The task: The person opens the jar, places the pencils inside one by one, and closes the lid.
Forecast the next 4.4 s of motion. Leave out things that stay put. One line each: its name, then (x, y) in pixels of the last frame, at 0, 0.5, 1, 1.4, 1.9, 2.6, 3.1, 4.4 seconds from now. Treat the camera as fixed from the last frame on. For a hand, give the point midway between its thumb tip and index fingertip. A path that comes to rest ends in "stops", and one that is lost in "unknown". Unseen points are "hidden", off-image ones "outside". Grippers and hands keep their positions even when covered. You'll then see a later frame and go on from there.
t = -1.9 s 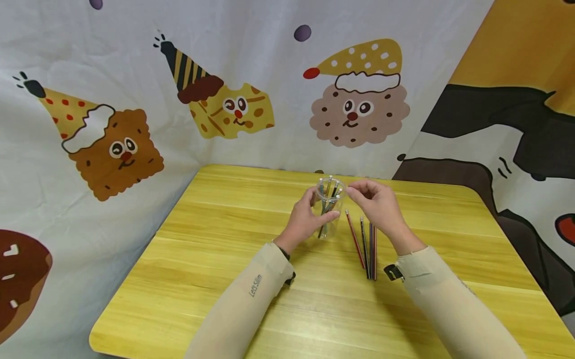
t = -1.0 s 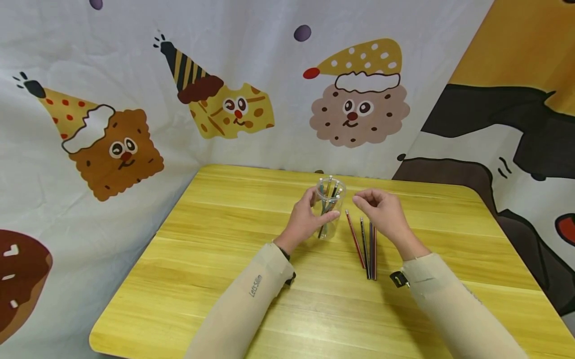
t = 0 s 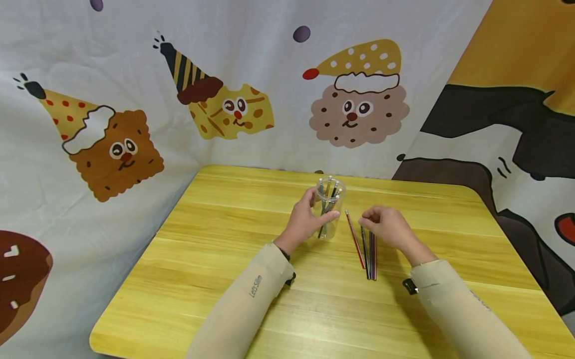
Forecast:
red striped pencil: (376, 250) (376, 250) (376, 250) (376, 250) (376, 250) (392, 252) (393, 253) (393, 218)
right hand: (364, 220) (370, 226) (377, 229) (379, 232) (380, 233) (390, 240) (388, 242) (392, 201)

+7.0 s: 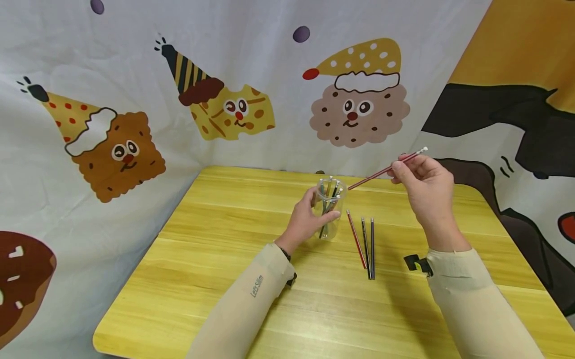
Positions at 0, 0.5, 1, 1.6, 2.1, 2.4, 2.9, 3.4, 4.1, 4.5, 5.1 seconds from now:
red striped pencil: (387, 170) (384, 166) (370, 172) (354, 179) (347, 186) (345, 188) (341, 193) (337, 197) (326, 201) stops
right hand: (397, 164) (394, 161) (381, 164) (363, 173) (357, 182) (354, 185) (348, 188) (347, 191) (346, 187) (354, 188) (369, 199)

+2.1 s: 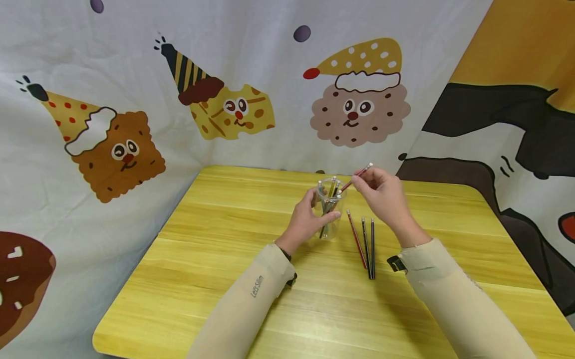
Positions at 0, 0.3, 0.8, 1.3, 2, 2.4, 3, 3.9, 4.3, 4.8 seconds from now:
red striped pencil: (348, 185) (345, 188) (341, 193) (338, 197) (327, 201) stops
right hand: (357, 182) (354, 185) (348, 188) (348, 191) (347, 187) (354, 188) (369, 199) (372, 219) (371, 224) (372, 228)

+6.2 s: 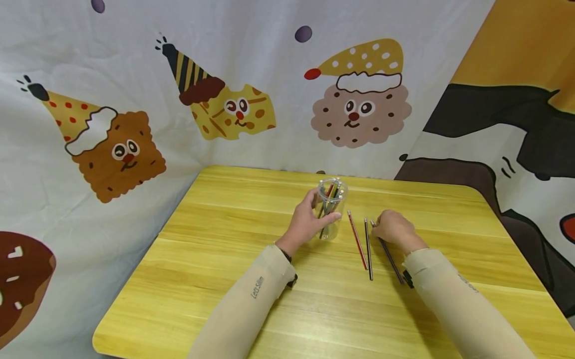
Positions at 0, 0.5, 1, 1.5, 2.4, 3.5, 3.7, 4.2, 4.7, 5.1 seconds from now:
dark blue striped pencil: (387, 252) (387, 244) (384, 229) (378, 200) (382, 167) (363, 179) (360, 181) (352, 185) (345, 190) (341, 196)
right hand: (379, 235) (378, 223) (380, 207) (387, 186) (405, 158) (381, 169) (377, 170) (367, 175) (360, 180) (354, 185)

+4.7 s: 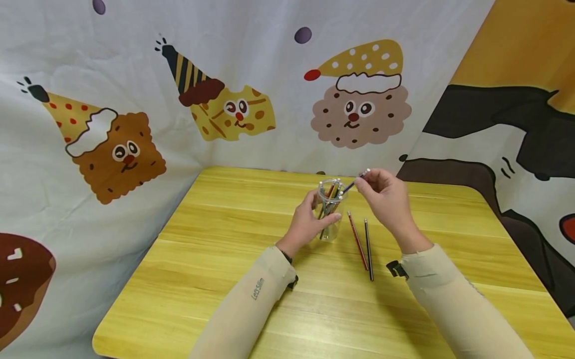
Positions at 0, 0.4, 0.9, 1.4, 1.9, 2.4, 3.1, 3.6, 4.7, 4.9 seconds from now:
dark blue striped pencil: (345, 190) (341, 197) (338, 199) (335, 203) stops
black striped pencil: (369, 250) (369, 250) (369, 250) (369, 250) (369, 250) (369, 250) (369, 250) (372, 251) (382, 242) (380, 230)
right hand: (360, 180) (354, 186) (350, 189) (349, 189) (350, 189) (361, 190) (371, 231) (370, 234) (376, 223) (376, 209)

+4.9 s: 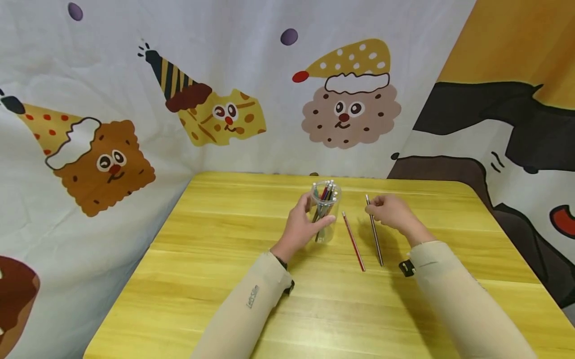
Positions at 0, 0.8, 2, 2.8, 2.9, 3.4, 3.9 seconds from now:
black striped pencil: (375, 230) (377, 161) (350, 178) (333, 206) (332, 207) (332, 208) (329, 212)
right hand: (370, 209) (402, 149) (363, 162) (339, 188) stops

